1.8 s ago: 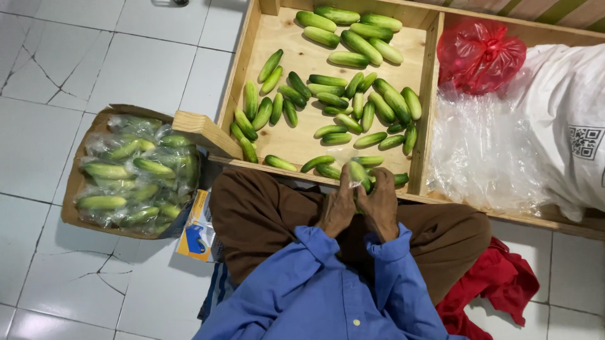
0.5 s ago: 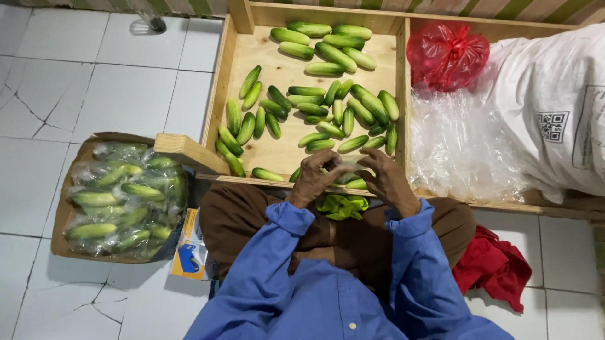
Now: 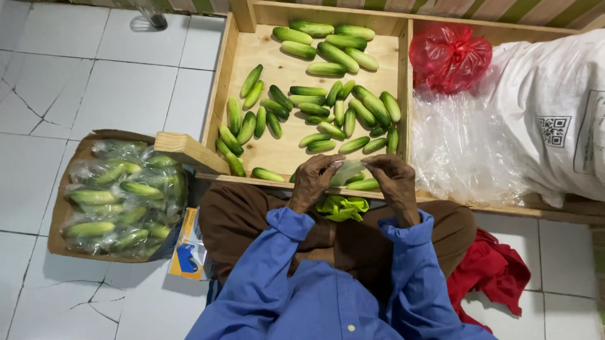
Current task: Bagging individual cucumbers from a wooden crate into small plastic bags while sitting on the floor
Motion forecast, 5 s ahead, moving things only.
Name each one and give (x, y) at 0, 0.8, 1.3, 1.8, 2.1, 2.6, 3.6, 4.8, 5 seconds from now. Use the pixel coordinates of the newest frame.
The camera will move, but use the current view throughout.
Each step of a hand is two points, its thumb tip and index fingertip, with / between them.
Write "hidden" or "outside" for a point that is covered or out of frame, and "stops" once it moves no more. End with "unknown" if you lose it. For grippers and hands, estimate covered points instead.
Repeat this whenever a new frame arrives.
cucumber in a clear plastic bag: (346, 173) (345, 171) (344, 169) (342, 171) (336, 174) (338, 172) (340, 184) (334, 184) (330, 189)
left hand: (339, 162)/(343, 157) (335, 162)/(339, 159) (333, 164)/(334, 161) (329, 165)/(331, 164) (326, 161)/(329, 155) (338, 155)/(333, 156) (346, 168)/(343, 163) (348, 171)/(346, 164) (346, 168)/(339, 156)
right hand: (366, 166)/(367, 159) (360, 166)/(363, 157) (373, 161)/(379, 154) (390, 144)/(391, 137) (352, 163)/(350, 156) (351, 161)/(353, 151) (351, 168)/(354, 162) (345, 179)/(351, 171) (343, 177)/(350, 171)

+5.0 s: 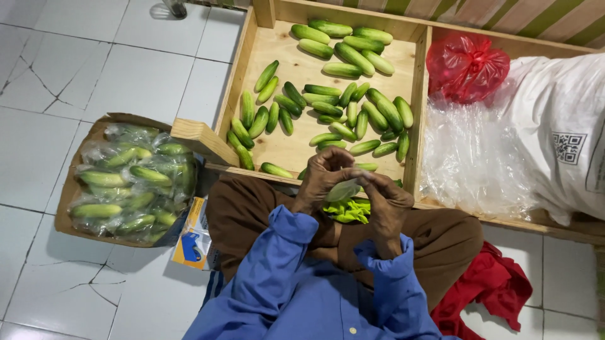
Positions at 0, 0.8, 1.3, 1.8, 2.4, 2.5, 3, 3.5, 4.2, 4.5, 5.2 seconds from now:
cucumber in a clear plastic bag: (343, 190) (338, 196) (346, 195) (348, 194) (348, 198) (350, 193) (342, 192) (346, 164) (329, 153) (341, 180) (338, 183)
left hand: (362, 170)/(355, 158) (360, 178)/(360, 181) (364, 178)/(366, 181) (359, 173)/(360, 178) (364, 176)/(364, 180) (362, 173)/(362, 178) (356, 173)/(363, 168) (347, 169)/(354, 177) (344, 173)/(347, 176) (342, 173)/(339, 170) (336, 176)/(334, 172)
right hand: (358, 179)/(365, 174) (364, 181)/(368, 174) (369, 182)/(368, 169) (364, 182)/(367, 164) (371, 174)/(368, 171) (369, 178)/(364, 175) (369, 169)/(371, 164) (355, 176)/(359, 173) (345, 189)/(342, 187) (347, 179)/(345, 176) (339, 171)/(341, 167)

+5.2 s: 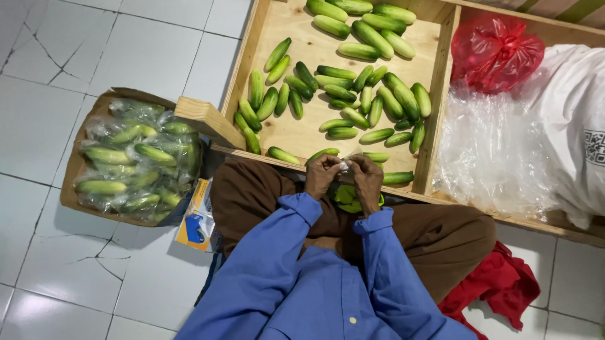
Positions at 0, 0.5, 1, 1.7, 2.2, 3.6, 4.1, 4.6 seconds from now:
left hand: (343, 166)/(341, 162) (345, 159)/(345, 149) (347, 170)/(345, 160) (337, 168)/(332, 167) (334, 167)/(330, 166) (337, 169)/(333, 167) (336, 167)/(333, 167) (331, 163)/(329, 163)
right hand: (346, 161)/(349, 157) (345, 164)/(346, 159) (342, 164)/(345, 169) (342, 176)/(337, 166) (342, 172)/(342, 166) (337, 170)/(340, 171) (341, 166)/(341, 167) (361, 197)/(359, 191)

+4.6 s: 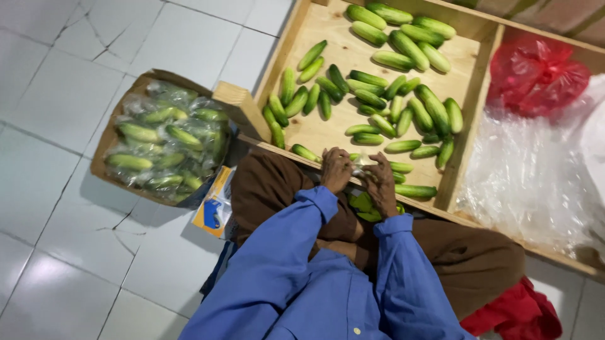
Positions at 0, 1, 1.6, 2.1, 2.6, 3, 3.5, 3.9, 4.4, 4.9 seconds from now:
cucumber in a clear plastic bag: (357, 173) (367, 187) (297, 181) (218, 180) (201, 150) (218, 139) (219, 130) (220, 126) (214, 133) (214, 133)
left hand: (353, 168)/(351, 168) (359, 175)/(361, 168) (276, 158)/(280, 155) (186, 151)/(191, 143) (189, 151)/(182, 158) (209, 139)/(202, 136) (220, 137)/(210, 134) (217, 129)/(202, 112) (209, 136)/(200, 130) (300, 152)/(299, 154)
right hand: (379, 206)/(377, 200) (369, 175)/(368, 173) (289, 163)/(287, 156) (217, 161)/(220, 161) (216, 149)/(215, 148) (239, 142)/(243, 142) (215, 142)/(227, 136) (221, 141)/(225, 134) (218, 144)/(221, 150) (304, 153)/(298, 151)

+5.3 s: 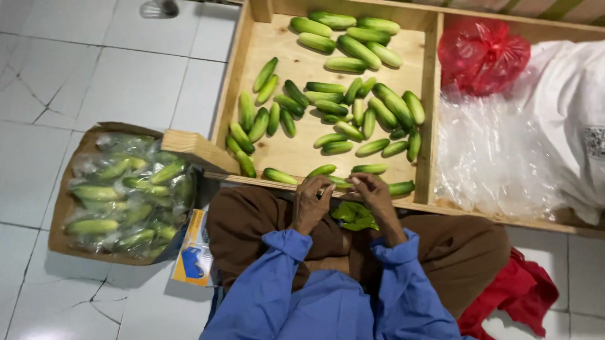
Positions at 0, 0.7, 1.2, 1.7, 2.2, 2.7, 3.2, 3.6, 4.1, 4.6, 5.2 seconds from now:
small green cucumber: (372, 147) (370, 146) (361, 151) (350, 164) (341, 161) (319, 187) (349, 226) (349, 206) (351, 205) (351, 204) (359, 203)
neon yellow-green cloth: (354, 215) (354, 215) (354, 215) (354, 215) (361, 213) (359, 221) (353, 209) (343, 246) (347, 246) (359, 236) (371, 192)
left hand: (333, 185)/(331, 184) (356, 184)/(367, 156) (360, 166)/(356, 154) (360, 168)/(348, 166) (349, 163)/(340, 155) (314, 175)/(321, 169) (350, 210)/(352, 200) (345, 195)/(351, 188) (349, 198)/(352, 190) (355, 202)/(356, 197) (373, 204)/(367, 188)
right hand: (351, 176)/(350, 172) (374, 154)/(376, 137) (366, 157)/(369, 148) (354, 184)/(361, 168) (350, 223)/(358, 214) (379, 224)/(381, 209) (373, 214)/(373, 201) (346, 257)/(354, 241) (351, 261)/(358, 243) (367, 248)/(366, 234) (375, 204)/(369, 217)

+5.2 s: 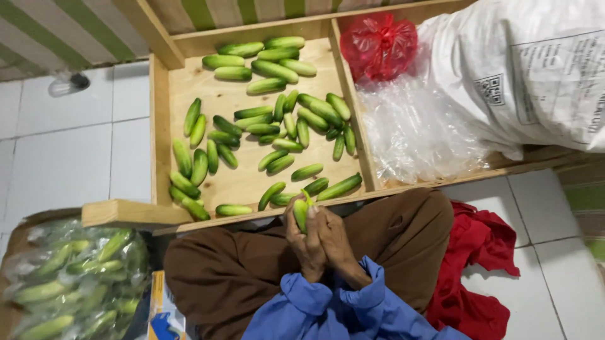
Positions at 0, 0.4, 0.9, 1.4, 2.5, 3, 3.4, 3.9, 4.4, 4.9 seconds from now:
small green cucumber: (301, 214) (291, 212) (357, 169) (395, 159) (348, 150) (303, 187) (304, 199) (324, 195) (319, 203) (306, 218)
neon yellow-green cloth: (308, 200) (309, 219) (301, 237) stops
small clear plastic bag: hidden hidden hidden (438, 142) (370, 140) (304, 148) (281, 168) (271, 183) (278, 207) (277, 206)
left hand: (307, 212)/(301, 198) (278, 194)/(292, 194) (362, 156)/(363, 164) (405, 148)/(400, 152) (349, 138)/(359, 133) (296, 172)/(307, 162) (280, 198)/(272, 178) (279, 202)/(280, 197) (294, 224)/(280, 215) (270, 226)/(270, 226)
right hand: (315, 210)/(314, 224) (314, 229)/(313, 225) (410, 151)/(414, 144) (440, 140)/(446, 130) (382, 163)/(388, 143) (329, 188)/(337, 170) (334, 250)/(350, 226) (316, 193)/(314, 188) (298, 209)/(310, 205) (291, 224)/(301, 218)

